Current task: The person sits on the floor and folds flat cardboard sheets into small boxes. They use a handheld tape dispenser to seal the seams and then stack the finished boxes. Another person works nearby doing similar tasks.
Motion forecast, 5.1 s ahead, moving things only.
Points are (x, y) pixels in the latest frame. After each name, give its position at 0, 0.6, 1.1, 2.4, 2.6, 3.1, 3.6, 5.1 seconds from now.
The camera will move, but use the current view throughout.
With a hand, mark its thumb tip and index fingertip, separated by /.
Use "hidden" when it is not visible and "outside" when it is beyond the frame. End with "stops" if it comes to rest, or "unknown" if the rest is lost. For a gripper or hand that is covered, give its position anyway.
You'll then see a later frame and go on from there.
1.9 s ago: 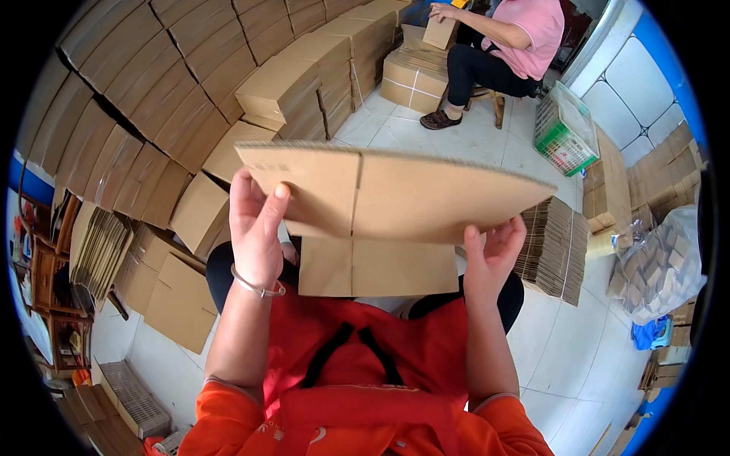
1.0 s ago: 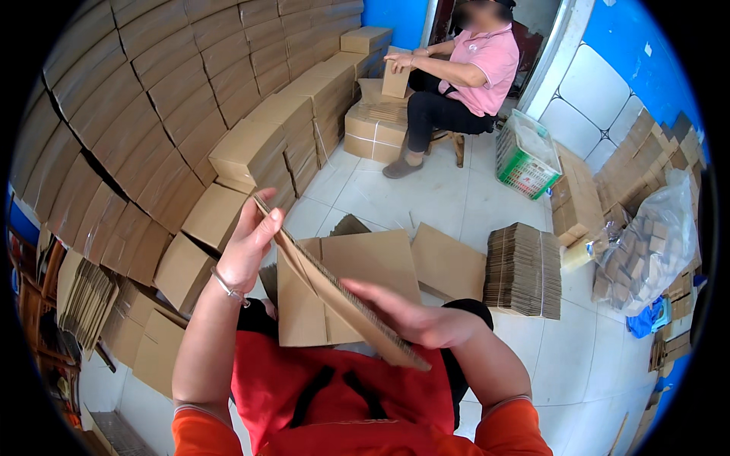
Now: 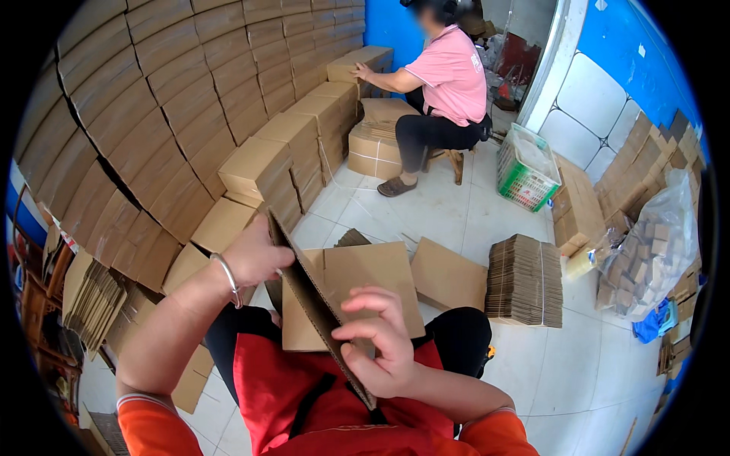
brown cardboard box: (319, 306) (340, 293) (340, 282) (337, 295) (339, 295) (332, 292) (330, 292) (351, 291)
yellow tape dispenser: (489, 353) (489, 353) (489, 353) (489, 353) (489, 353) (489, 353) (489, 353) (491, 270)
left hand: (289, 251)/(282, 228) (275, 285)/(275, 258) (298, 338)/(288, 266) (300, 264)/(300, 238) (299, 262)/(298, 234) (294, 268)/(295, 238) (287, 256)/(294, 226) (347, 271)/(353, 242)
right hand: (348, 348)/(338, 334) (326, 321)/(346, 314) (310, 296)/(315, 286) (387, 304)/(404, 258) (389, 306)/(401, 261) (370, 303)/(371, 268) (353, 299)/(359, 262) (535, 308)/(502, 285)

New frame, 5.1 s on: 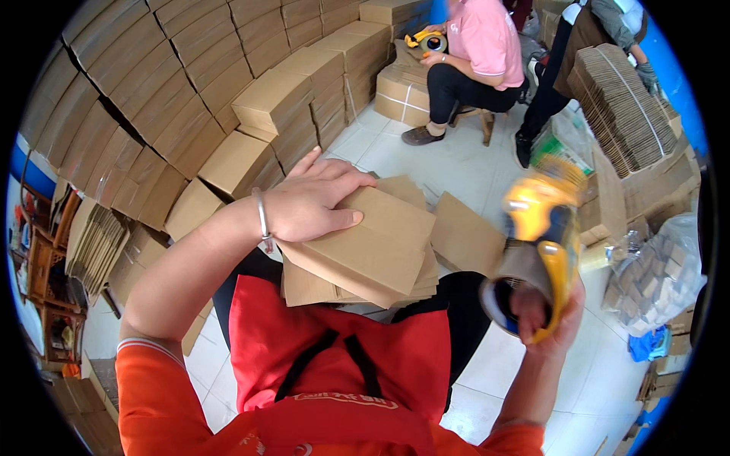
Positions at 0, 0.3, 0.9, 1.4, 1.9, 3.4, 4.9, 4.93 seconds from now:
brown cardboard box: (359, 243) (330, 258) (331, 267) (331, 267) (331, 267) (362, 277) (356, 246) (352, 247)
yellow tape dispenser: (536, 251) (343, 226) (341, 234) (310, 236) (262, 227) (263, 225) (496, 304) (489, 302)
left hand: (357, 219)/(368, 186) (355, 217)/(373, 183) (332, 185)/(343, 189) (296, 161)/(303, 162) (250, 163)/(261, 190) (303, 251)/(315, 214) (372, 313)/(439, 266) (372, 316)/(439, 275)
right hand: (569, 307)/(533, 267) (425, 264)/(431, 240) (445, 282)/(446, 241) (397, 254)/(409, 230) (336, 223)/(355, 215) (310, 258)/(340, 243) (510, 330)/(510, 320) (506, 329)/(508, 321)

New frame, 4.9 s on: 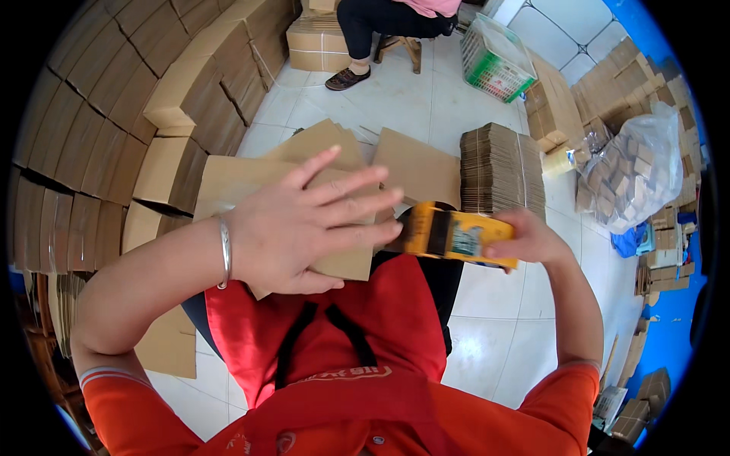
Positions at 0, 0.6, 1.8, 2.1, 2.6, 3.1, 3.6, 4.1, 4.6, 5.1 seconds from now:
brown cardboard box: (287, 217) (310, 240) (274, 199) (288, 209) (180, 198) (155, 161) (144, 150) (151, 141) (152, 150) (152, 150)
brown cardboard box: (314, 188) (314, 188) (314, 188) (314, 188) (314, 188) (314, 188) (314, 188) (314, 188) (314, 188) (294, 213)
yellow tape dispenser: (456, 236) (434, 211) (482, 221) (479, 196) (301, 109) (240, 112) (308, 122) (342, 120) (403, 123) (400, 144)
left hand: (333, 283)/(391, 220) (371, 268)/(363, 247) (371, 269)/(359, 247) (289, 176)/(274, 122) (164, 254)/(123, 192) (165, 193)/(131, 203) (138, 159)/(132, 161) (157, 144)/(128, 126) (195, 144)/(174, 116) (265, 198)/(247, 179)
right hand: (484, 258)/(484, 249) (422, 236)/(456, 212) (537, 237)/(473, 189) (528, 198)/(506, 168) (330, 169)/(313, 166) (244, 133)/(233, 121) (315, 149)/(305, 137) (343, 153)/(337, 139) (392, 149)/(386, 135) (381, 162)/(379, 152)

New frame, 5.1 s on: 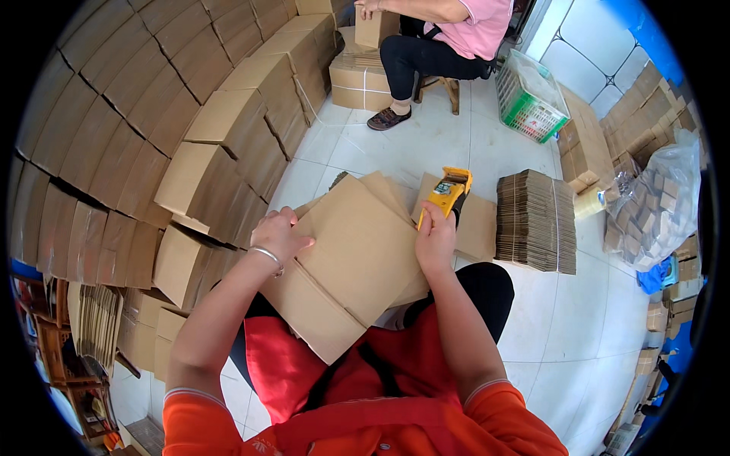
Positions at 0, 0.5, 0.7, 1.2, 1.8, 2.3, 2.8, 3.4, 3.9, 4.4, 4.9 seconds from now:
brown cardboard box: (340, 262) (334, 207) (360, 257) (348, 252) (326, 254) (343, 245) (351, 227) (355, 208) (352, 225) (351, 222) (348, 241)
yellow tape dispenser: (445, 197) (505, 182) (521, 151) (402, 239) (381, 250) (398, 202) (414, 157) (404, 161) (398, 172) (472, 225) (504, 239)
left hand: (310, 243)/(292, 222) (288, 184)/(273, 184) (338, 237)/(337, 217) (294, 185)/(285, 166) (250, 207)/(239, 176) (256, 246)/(265, 214) (324, 250)/(308, 194) (338, 215)/(305, 182) (339, 217)/(320, 127) (329, 181)/(325, 143) (323, 203)/(321, 160)
right hand: (426, 214)/(424, 204) (479, 203)/(474, 186) (505, 184)/(493, 177) (411, 306)/(411, 278) (380, 283)/(383, 269) (374, 256)/(401, 210) (396, 210)/(418, 180) (396, 218)/(409, 191) (402, 239)/(411, 204) (498, 221)/(496, 195) (539, 273)/(494, 223)

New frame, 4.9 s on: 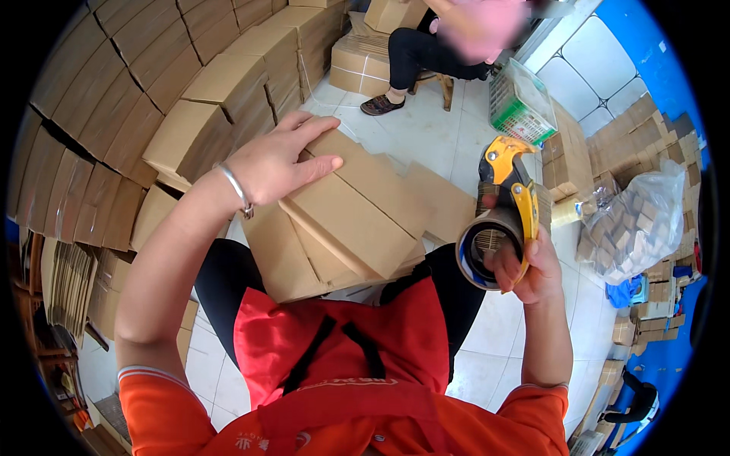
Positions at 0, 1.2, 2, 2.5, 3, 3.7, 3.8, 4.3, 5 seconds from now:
brown cardboard box: (351, 205) (345, 240) (345, 240) (345, 240) (330, 229) (332, 192) (344, 190) (375, 208) (344, 194)
yellow tape dispenser: (502, 214) (424, 207) (409, 211) (331, 159) (323, 172) (392, 205) (453, 254) (469, 291) (448, 269)
left hand: (336, 162)/(334, 124) (370, 156)/(380, 163) (361, 163)/(367, 171) (280, 118)/(273, 129) (321, 193)/(319, 178) (283, 198)/(324, 134) (284, 199)/(327, 137) (363, 283)/(441, 211) (384, 307)/(373, 269)
right hand: (535, 244)/(492, 202) (440, 255)/(439, 193) (431, 271)/(429, 200) (302, 166)/(351, 137) (299, 185)/(355, 176) (387, 205)/(415, 205) (469, 265)/(470, 249) (484, 311)/(480, 290) (439, 279)/(451, 242)

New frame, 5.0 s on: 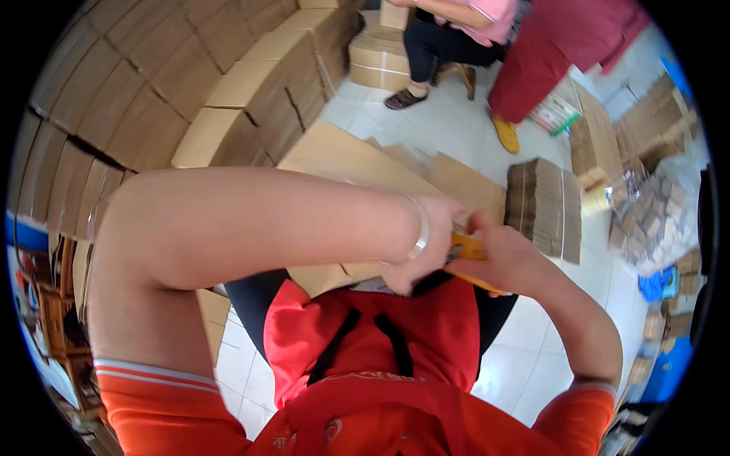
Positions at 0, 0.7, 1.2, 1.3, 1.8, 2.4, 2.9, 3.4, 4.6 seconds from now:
brown cardboard box: (359, 182) (195, 209) (171, 220) (173, 219) (183, 222) (186, 201) (183, 207) stops
flat cardboard box blank: (348, 245) (348, 245) (348, 245) (348, 245) (348, 245) (348, 245) (348, 245) (373, 218) (392, 219)
yellow tape dispenser: (470, 256) (337, 165) (243, 176) (288, 170) (390, 191) (396, 197) (444, 198) (491, 246) (531, 172)
left hand: (403, 294)/(394, 257) (142, 207)/(178, 201) (170, 255)/(172, 257) (172, 250)/(173, 254) (175, 261)/(176, 255) (172, 237)/(176, 237) (243, 201)/(221, 179) (370, 221)/(345, 162) (414, 204)/(392, 205)
right hand: (460, 267)/(473, 230) (325, 216)/(335, 195) (249, 207)/(242, 193) (292, 200)/(289, 187) (392, 211)/(393, 196) (407, 211)/(407, 198) (459, 206)/(465, 182) (523, 231)/(511, 227) (487, 186)/(490, 183)

